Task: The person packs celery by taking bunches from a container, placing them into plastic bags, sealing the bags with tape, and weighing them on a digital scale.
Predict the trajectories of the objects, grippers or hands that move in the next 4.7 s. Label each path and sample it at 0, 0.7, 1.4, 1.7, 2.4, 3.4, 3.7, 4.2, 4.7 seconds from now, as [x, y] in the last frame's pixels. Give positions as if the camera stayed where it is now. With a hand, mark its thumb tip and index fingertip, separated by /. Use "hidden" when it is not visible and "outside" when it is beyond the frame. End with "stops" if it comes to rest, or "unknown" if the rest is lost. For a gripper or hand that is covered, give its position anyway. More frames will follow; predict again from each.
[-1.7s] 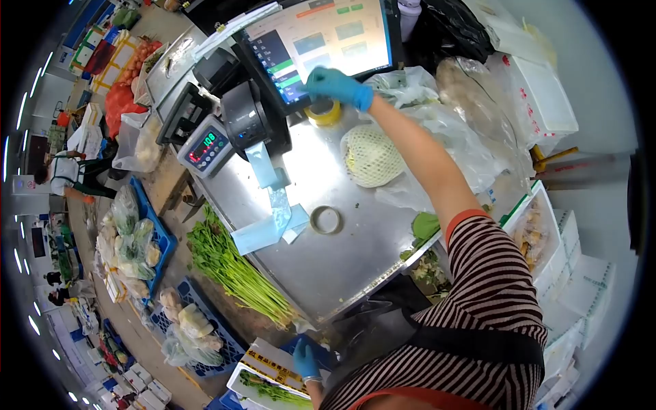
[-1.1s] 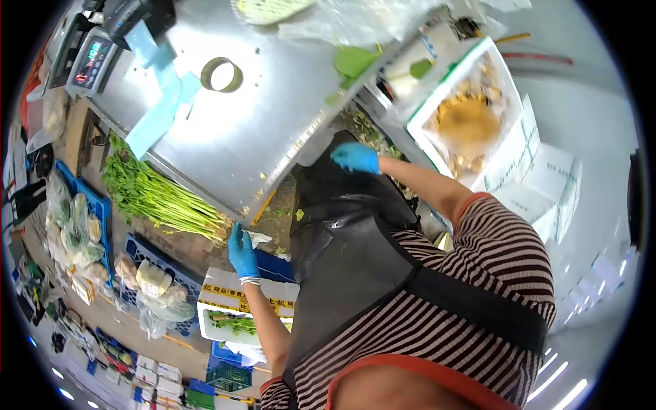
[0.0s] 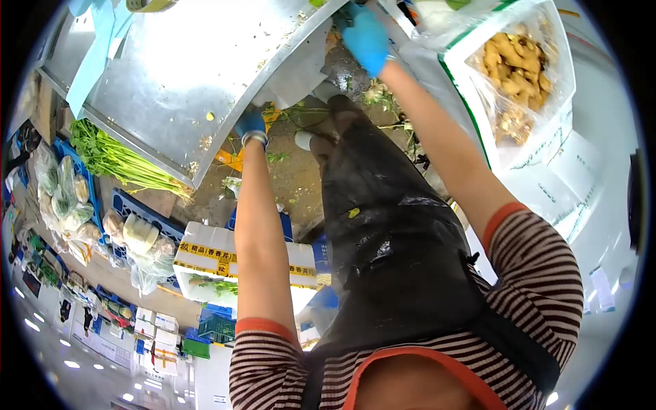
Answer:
celery bunch: [121, 162] [121, 162] [121, 162] [121, 162] [121, 162] [139, 160] [149, 166] [147, 221] [126, 300]
clear plastic bag: [287, 82] [287, 146] [320, 251] [287, 292] [237, 307] [179, 228] [168, 229] [153, 248] [144, 317]
left hand: [257, 103]/[251, 103] [313, 181]/[303, 198] [334, 303]/[332, 308] [298, 328]/[267, 335] [245, 329]/[245, 331] [148, 213]/[150, 205] [149, 189]/[157, 181] [158, 250]/[169, 245] [156, 335]/[149, 323]
right hand: [339, 23]/[340, 14] [346, 138]/[338, 132] [320, 241]/[302, 221] [276, 293]/[280, 273] [224, 270]/[210, 264] [133, 159]/[145, 141] [139, 200]/[145, 189] [139, 246]/[143, 238] [104, 334]/[87, 304]

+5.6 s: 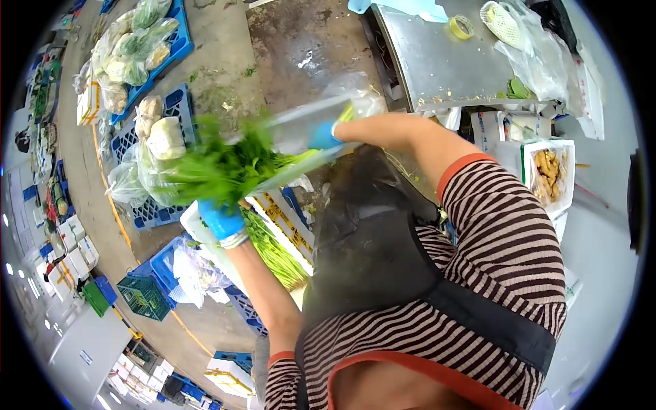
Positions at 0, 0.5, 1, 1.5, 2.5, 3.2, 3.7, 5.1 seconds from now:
celery bunch: [261, 162] [257, 184] [251, 186] [255, 200] [306, 197] [330, 177] [304, 122] [286, 49]
clear plastic bag: [302, 138] [265, 169] [258, 176] [261, 191] [321, 189] [335, 175] [307, 120] [297, 45]
left hand: [211, 187]/[203, 169] [207, 238]/[185, 207] [201, 236]/[184, 207] [218, 256]/[198, 222] [312, 249]/[291, 222] [297, 232]/[303, 233] [279, 79]/[262, 47] outside
right hand: [317, 150]/[309, 146] [315, 140]/[306, 126] [326, 165]/[316, 147] [310, 155]/[297, 129] [351, 203]/[326, 199] [344, 144]/[343, 136] [269, 68]/[258, 71] outside

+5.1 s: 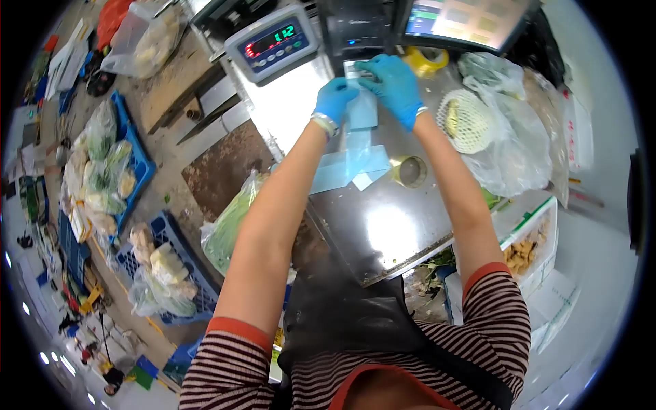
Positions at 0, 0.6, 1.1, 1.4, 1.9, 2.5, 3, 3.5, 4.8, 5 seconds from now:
celery bunch: [230, 225] [230, 225] [230, 225] [230, 225] [214, 271] [159, 328] hidden hidden hidden hidden
clear plastic bag: [232, 228] [232, 228] [232, 228] [232, 228] [216, 284] [150, 333] hidden hidden hidden hidden
small white label sticker: [354, 69] [277, 167] [244, 217] [230, 237] [203, 277] hidden hidden hidden hidden hidden
light blue label backing strip: [356, 154] [347, 162] [333, 179] stops
left hand: [357, 92]/[355, 82] [328, 146]/[326, 135] [273, 280]/[249, 258] [262, 275]/[252, 260] [223, 301]/[222, 296] [141, 349]/[139, 346] [233, 306]/[234, 301] [398, 292]/[410, 272] [327, 360]/[311, 362] [325, 377]/[317, 379]
right hand: [365, 79]/[363, 69] [287, 101]/[280, 93] [261, 224]/[252, 221] [251, 237]/[231, 225] [243, 242]/[239, 232] [222, 317]/[219, 309] [312, 333]/[314, 321] [428, 265]/[427, 260] [386, 275]/[386, 272] [347, 325]/[347, 320]

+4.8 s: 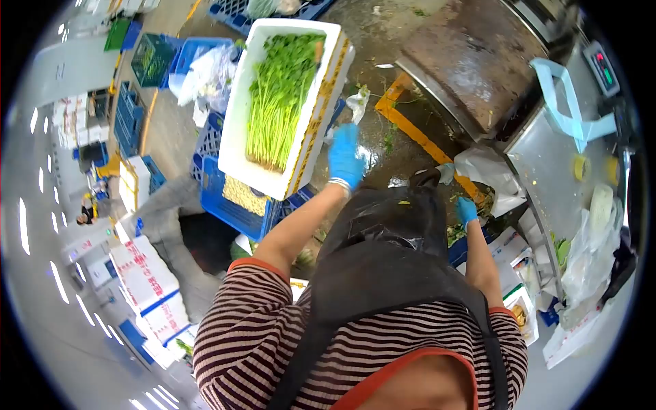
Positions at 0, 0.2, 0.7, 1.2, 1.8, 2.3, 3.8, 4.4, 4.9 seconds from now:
wooden-handled knife: [319, 51] [319, 51] [319, 51] [319, 51] [304, 59] hidden hidden hidden hidden
celery bunch: hidden hidden hidden hidden hidden hidden [269, 115] [283, 94] [299, 118]
left hand: [362, 154]/[355, 129] [278, 180]/[265, 170] [265, 167]/[247, 160] [264, 145]/[245, 140] [262, 144]/[252, 138] [262, 145]/[258, 141] [261, 137]/[249, 136] [272, 112]/[250, 101] [265, 122]/[248, 115]
right hand: [458, 196]/[455, 196] [400, 170]/[398, 169] [321, 163]/[325, 161] [291, 114]/[292, 109] [309, 41]/[308, 41] [531, 147]/[542, 169] [249, 115]/[254, 125] [249, 99]/[255, 106] [280, 131]/[281, 137]

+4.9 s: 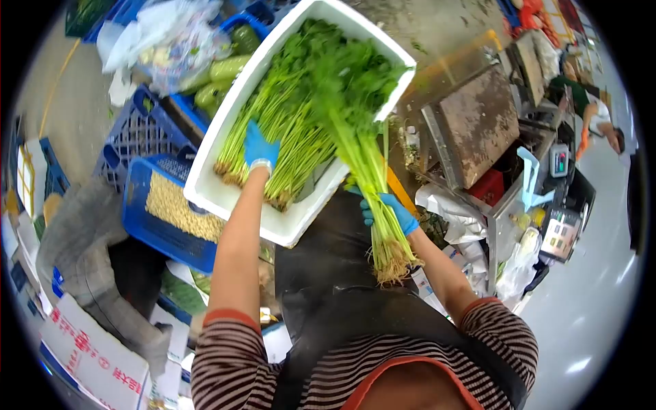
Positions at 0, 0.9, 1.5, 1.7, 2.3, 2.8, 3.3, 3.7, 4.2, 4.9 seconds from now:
celery bunch: [364, 164] [507, 126] [488, 123] stops
left hand: [278, 141]/[250, 121] [366, 97]/[340, 105] [332, 110]/[319, 116] [321, 127]/[308, 134] [295, 133]/[279, 138] [490, 170]/[489, 154] [511, 204]/[502, 196] [518, 209]/[509, 202] [512, 205]/[502, 198] [457, 197]/[444, 192]
right hand: [382, 196]/[358, 194] [510, 135]/[509, 131] [489, 166]/[491, 169] [484, 170]/[484, 172] [489, 171]/[490, 169] [540, 237]/[536, 236] [560, 234]/[557, 235] [562, 242]/[556, 244] [531, 264]/[528, 261] [474, 249]/[468, 251]

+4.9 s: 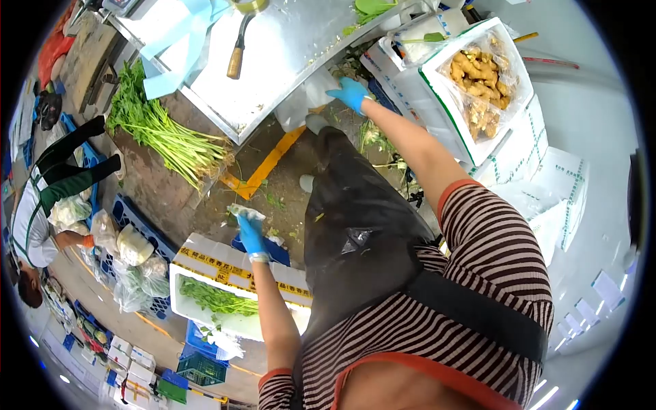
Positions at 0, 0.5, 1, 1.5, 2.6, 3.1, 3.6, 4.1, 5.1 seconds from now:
clear plastic bag: hidden hidden hidden [304, 139] [287, 246] [264, 290] [262, 302] [214, 289] [171, 238]
left hand: [238, 215]/[245, 209] [286, 223]/[292, 220] [279, 173]/[276, 170] [311, 155]/[306, 157] [282, 261]/[286, 271] [294, 294]/[287, 291] [281, 315]/[275, 319] [225, 316]/[228, 314] [172, 269]/[174, 265]
right hand: [328, 88]/[339, 85] [265, 104]/[271, 105] [271, 110]/[277, 110] [313, 161]/[315, 159] [302, 222]/[310, 223] [280, 301]/[284, 298] [210, 301]/[214, 306] [173, 245]/[177, 233] [194, 175]/[199, 155]

